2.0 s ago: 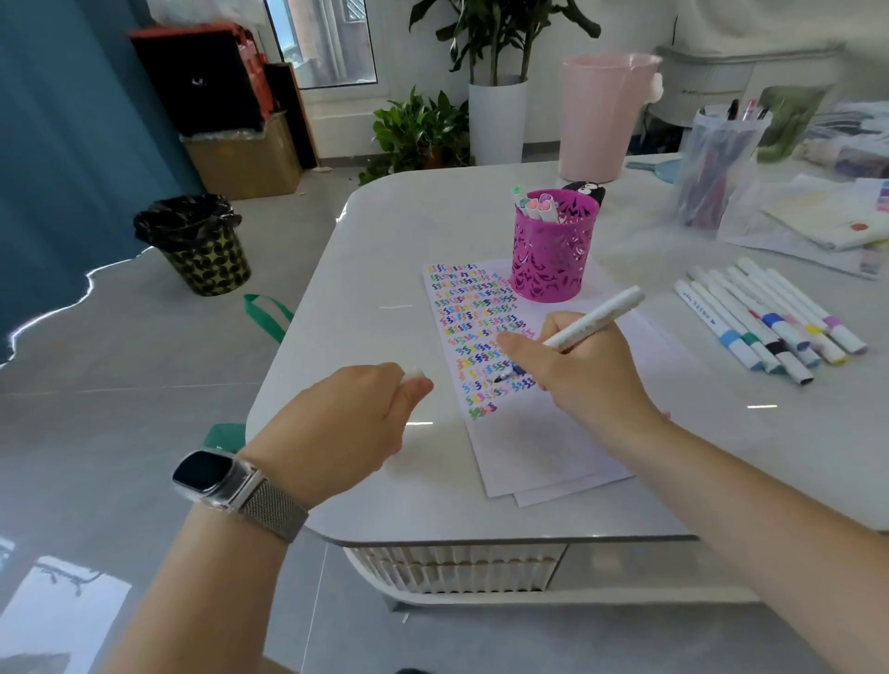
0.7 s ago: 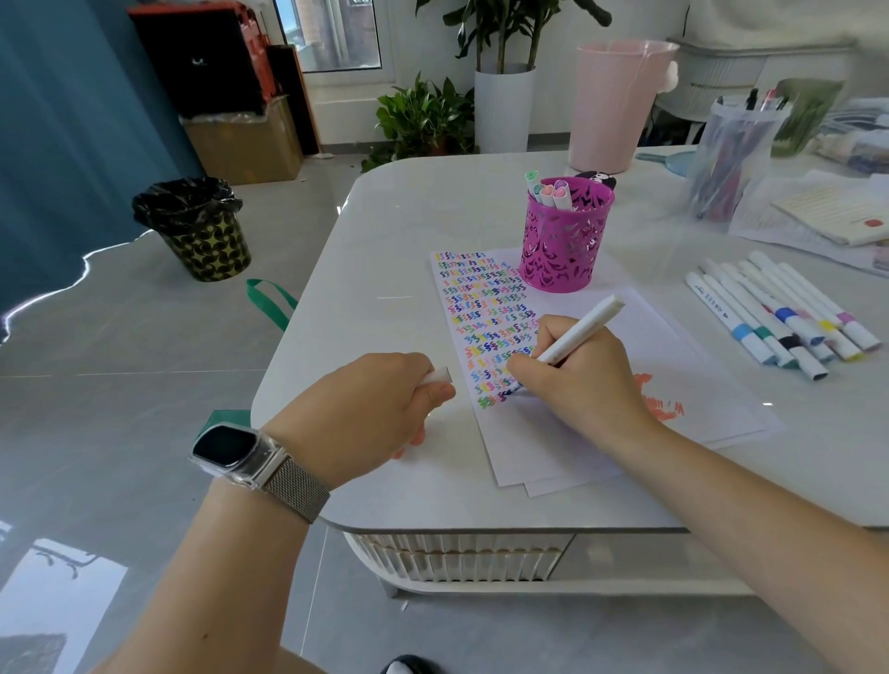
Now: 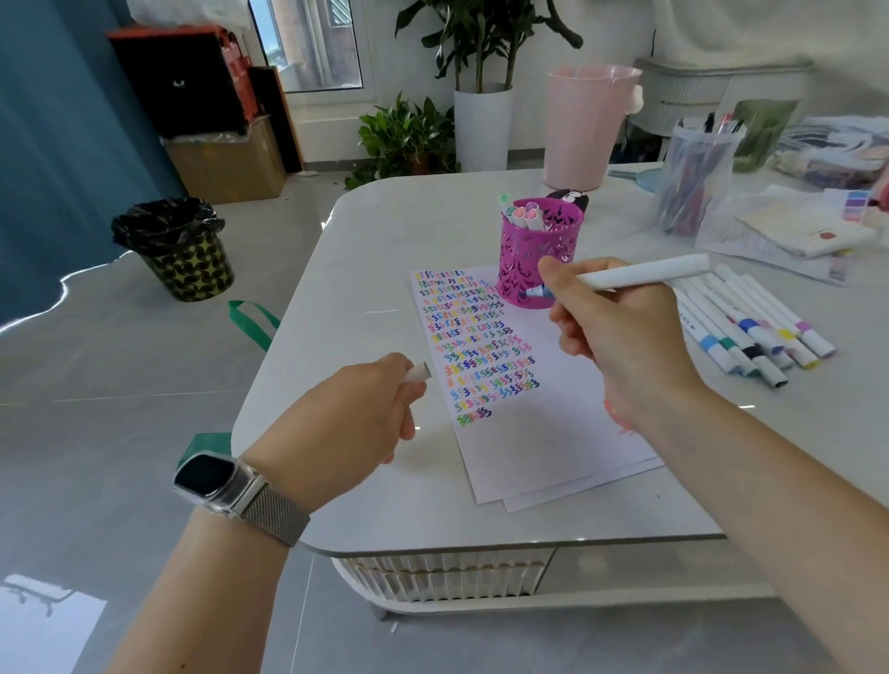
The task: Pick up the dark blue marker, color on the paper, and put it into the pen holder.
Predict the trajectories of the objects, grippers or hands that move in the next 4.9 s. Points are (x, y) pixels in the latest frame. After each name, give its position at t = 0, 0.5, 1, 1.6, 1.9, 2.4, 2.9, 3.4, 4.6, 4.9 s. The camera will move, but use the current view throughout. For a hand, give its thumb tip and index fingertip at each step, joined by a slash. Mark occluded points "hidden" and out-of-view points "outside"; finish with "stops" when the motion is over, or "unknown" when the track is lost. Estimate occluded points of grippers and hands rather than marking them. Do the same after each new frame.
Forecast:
white marker with dark blue band: (618, 278) (617, 352) (570, 363) (568, 369) (591, 364) (591, 382) (594, 369) (511, 323) (559, 220) (561, 221)
left hand: (419, 374)/(413, 403) (487, 366)/(471, 377) (500, 392)/(495, 407) (515, 403)/(491, 417) (532, 406)/(507, 423) (527, 413)/(515, 442) (530, 395)/(512, 426) (480, 328)/(492, 396) (465, 379)/(457, 373) (467, 387)/(465, 383)
right hand: (544, 255)/(555, 279) (574, 335)/(570, 362) (547, 336)/(530, 365) (542, 356)/(527, 380) (550, 349)/(531, 379) (546, 367)/(526, 394) (546, 354)/(523, 371) (509, 382)/(464, 317) (561, 229)/(560, 184) (649, 290)/(640, 265)

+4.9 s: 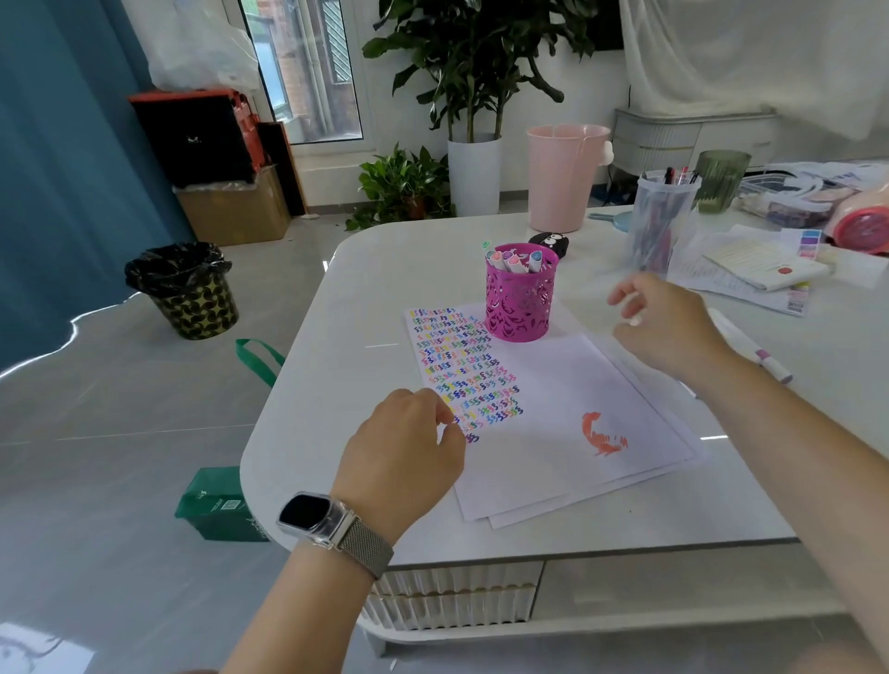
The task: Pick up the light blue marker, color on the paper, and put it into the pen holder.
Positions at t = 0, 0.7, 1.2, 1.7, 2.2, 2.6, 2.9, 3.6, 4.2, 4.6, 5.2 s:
white marker with light blue band: (652, 348) (629, 349) (548, 402) (599, 451) (636, 436) (713, 353) (712, 339) (571, 374) (514, 408) stops
left hand: (454, 415)/(453, 411) (448, 419)/(451, 405) (525, 437)/(500, 423) (553, 437)/(517, 472) (583, 434)/(553, 490) (506, 488)/(493, 508) (503, 424)/(475, 447) (458, 444)/(436, 470) (447, 457)/(418, 487) (450, 462)/(417, 491) (449, 462)/(430, 488)
right hand: (618, 324)/(609, 302) (633, 352)/(641, 350) (510, 370)/(528, 381) (558, 312)/(595, 367) (569, 307)/(620, 357) (679, 301)/(719, 315) (685, 286)/(694, 312) (504, 356)/(546, 383) (481, 398)/(520, 416) (480, 399)/(518, 417) (489, 408)/(522, 418)

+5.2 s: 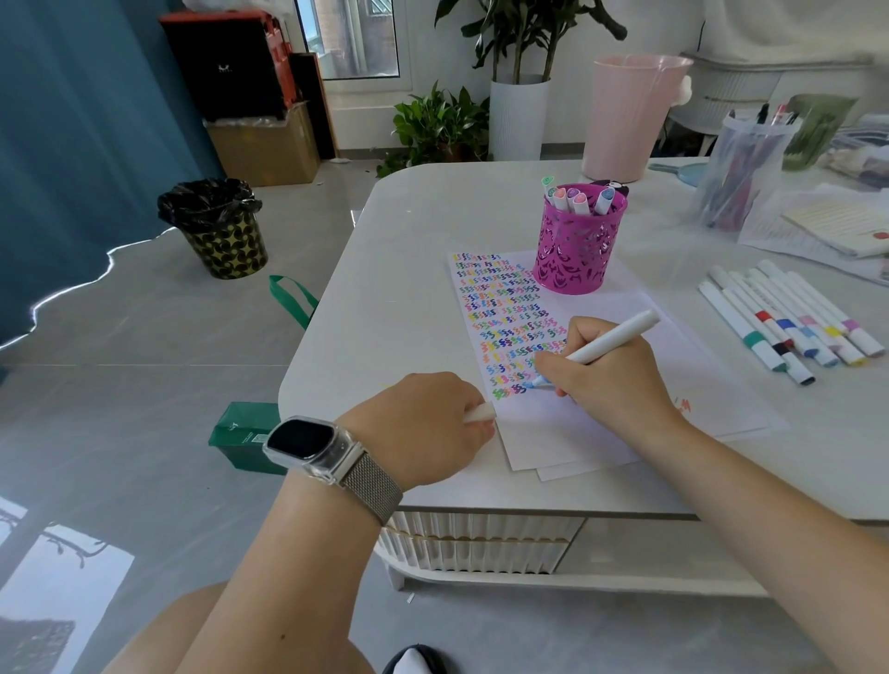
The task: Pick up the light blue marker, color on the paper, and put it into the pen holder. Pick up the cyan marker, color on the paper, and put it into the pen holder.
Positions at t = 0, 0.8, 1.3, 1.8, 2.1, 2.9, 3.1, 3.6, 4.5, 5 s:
white marker with light blue band: (596, 347) (649, 322) (624, 328) (627, 335) (621, 347) (564, 296) (554, 359) (645, 229) (589, 196) (592, 197)
left hand: (499, 408)/(476, 433) (524, 357)/(500, 370) (530, 356)/(508, 364) (556, 362)/(520, 373) (537, 391)/(506, 400) (528, 325)/(505, 348) (524, 357)/(509, 373) (508, 325)/(515, 312) (507, 380)/(493, 359) (511, 377)/(496, 355)
right hand: (539, 357)/(576, 370) (604, 281)/(582, 322) (585, 293)/(583, 334) (573, 306)/(609, 342) (570, 320)/(603, 355) (631, 257)/(666, 223) (548, 369)/(537, 349) (630, 227)/(714, 146) (589, 192)/(594, 177) (752, 298)/(749, 285)

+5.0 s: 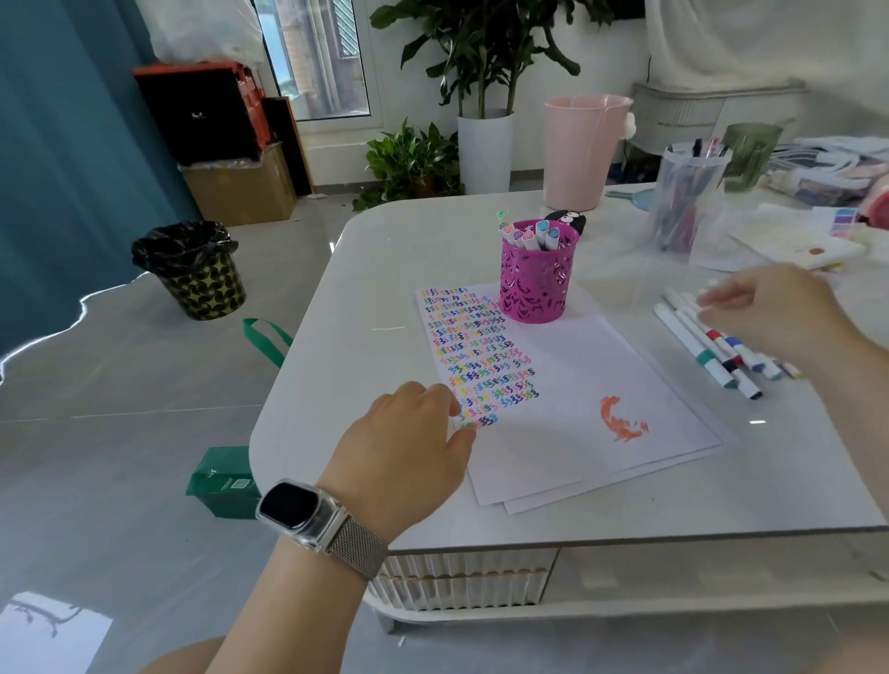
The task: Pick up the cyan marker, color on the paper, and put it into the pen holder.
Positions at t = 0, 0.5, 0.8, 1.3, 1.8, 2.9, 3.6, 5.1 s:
white marker with cyan-green band: (693, 345) (677, 336) (671, 314) (606, 333) (676, 333) hidden (771, 352) outside
left hand: (473, 413)/(461, 391) (476, 411)/(463, 390) (479, 405)/(471, 383) (531, 391)/(530, 354) (567, 405)/(525, 423) (623, 437)/(572, 443) (595, 432)/(548, 461) (554, 398)/(518, 421)
right hand: (700, 319)/(696, 307) (674, 353)/(683, 355) (644, 332)/(665, 355) (537, 344)/(530, 371) (582, 292)/(634, 357) (657, 293)/(695, 352) (603, 323)/(660, 349) (731, 270)/(752, 295)

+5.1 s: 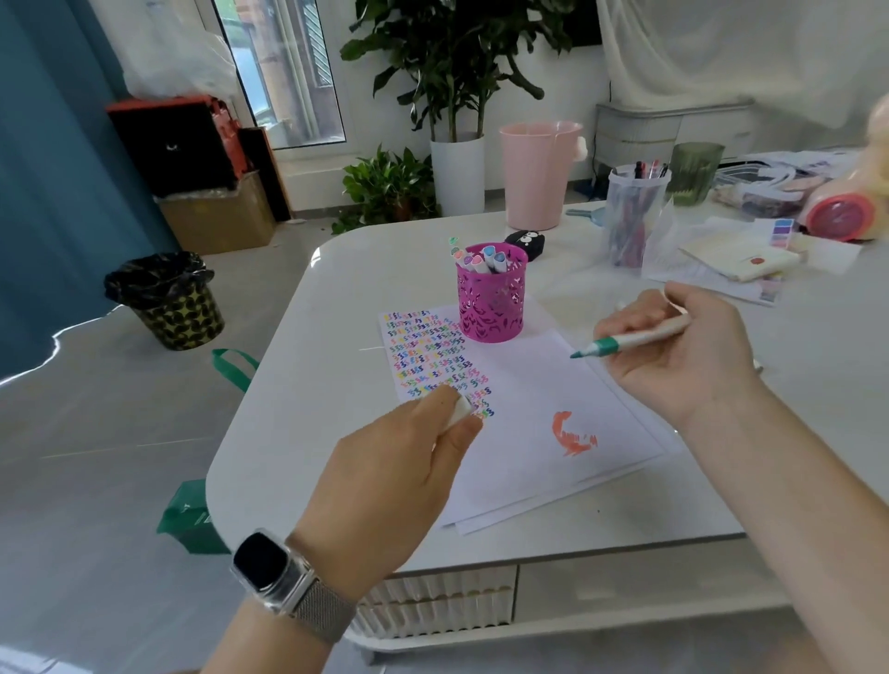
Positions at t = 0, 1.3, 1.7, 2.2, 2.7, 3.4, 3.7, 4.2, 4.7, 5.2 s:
white marker with cyan-green band: (646, 335) (514, 394) (506, 395) (503, 390) (549, 352) (539, 359) (544, 356) (520, 371) (518, 387) (513, 398)
left hand: (480, 421)/(454, 444) (429, 484)/(385, 439) (428, 490)/(390, 437) (426, 489)/(391, 435) (415, 415)/(403, 430) (450, 412)/(446, 421) (448, 411)/(444, 418) (457, 424)/(437, 447) (467, 427)/(438, 453) (453, 433)/(431, 454)
right hand: (657, 288)/(672, 312) (456, 409)/(492, 416) (454, 414)/(486, 417) (453, 416)/(485, 415) (498, 322)/(499, 364) (494, 333)/(475, 370) (501, 330)/(482, 367) (474, 347)/(494, 388) (467, 371)/(504, 407) (456, 380)/(500, 415)

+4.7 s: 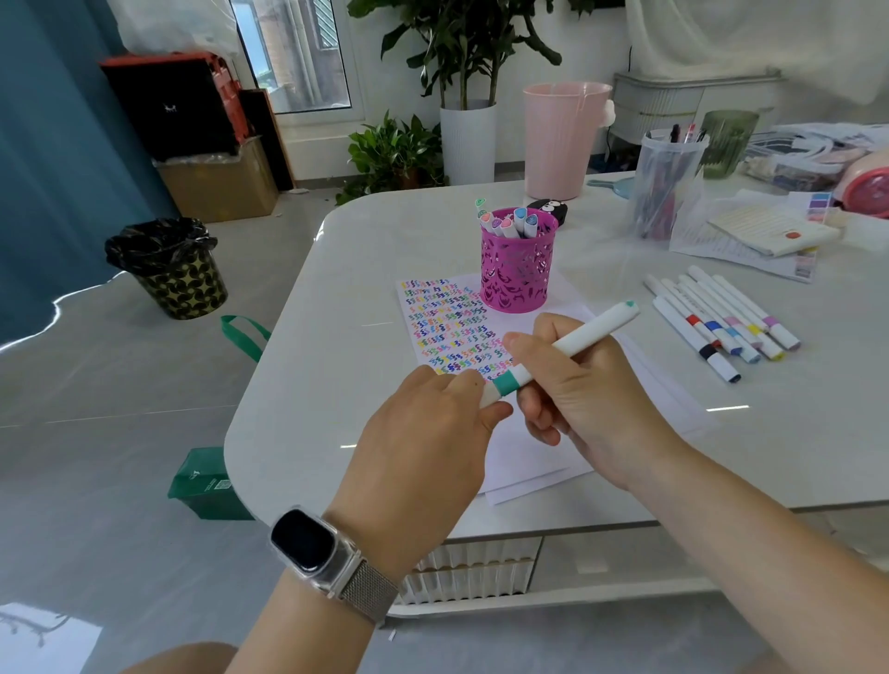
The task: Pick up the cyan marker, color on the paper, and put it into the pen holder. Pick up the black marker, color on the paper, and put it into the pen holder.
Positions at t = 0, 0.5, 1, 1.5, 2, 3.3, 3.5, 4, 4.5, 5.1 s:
white marker with cyan-green band: (558, 353) (552, 366) (556, 373) (571, 318) (500, 365) (516, 222) stops
white marker with black band: (696, 339) (696, 339) (696, 339) (696, 339) (696, 339) hidden hidden (670, 337) (570, 309) (596, 357)
left hand: (505, 393)/(475, 419) (488, 400)/(466, 421) (491, 406)/(467, 434) (519, 366)/(483, 396) (469, 357)/(462, 374) (442, 371)/(440, 353) (439, 374)/(441, 355) (453, 378)/(453, 359) (506, 379)/(490, 342) (554, 398)/(505, 421)
right hand: (505, 335)/(547, 372) (493, 345)/(542, 381) (498, 353)/(548, 390) (496, 314)/(551, 349) (502, 387)/(487, 360) (566, 241)/(544, 221) (615, 280)/(602, 254) (672, 342)/(669, 313) (545, 310)/(548, 309) (579, 283)/(605, 335)

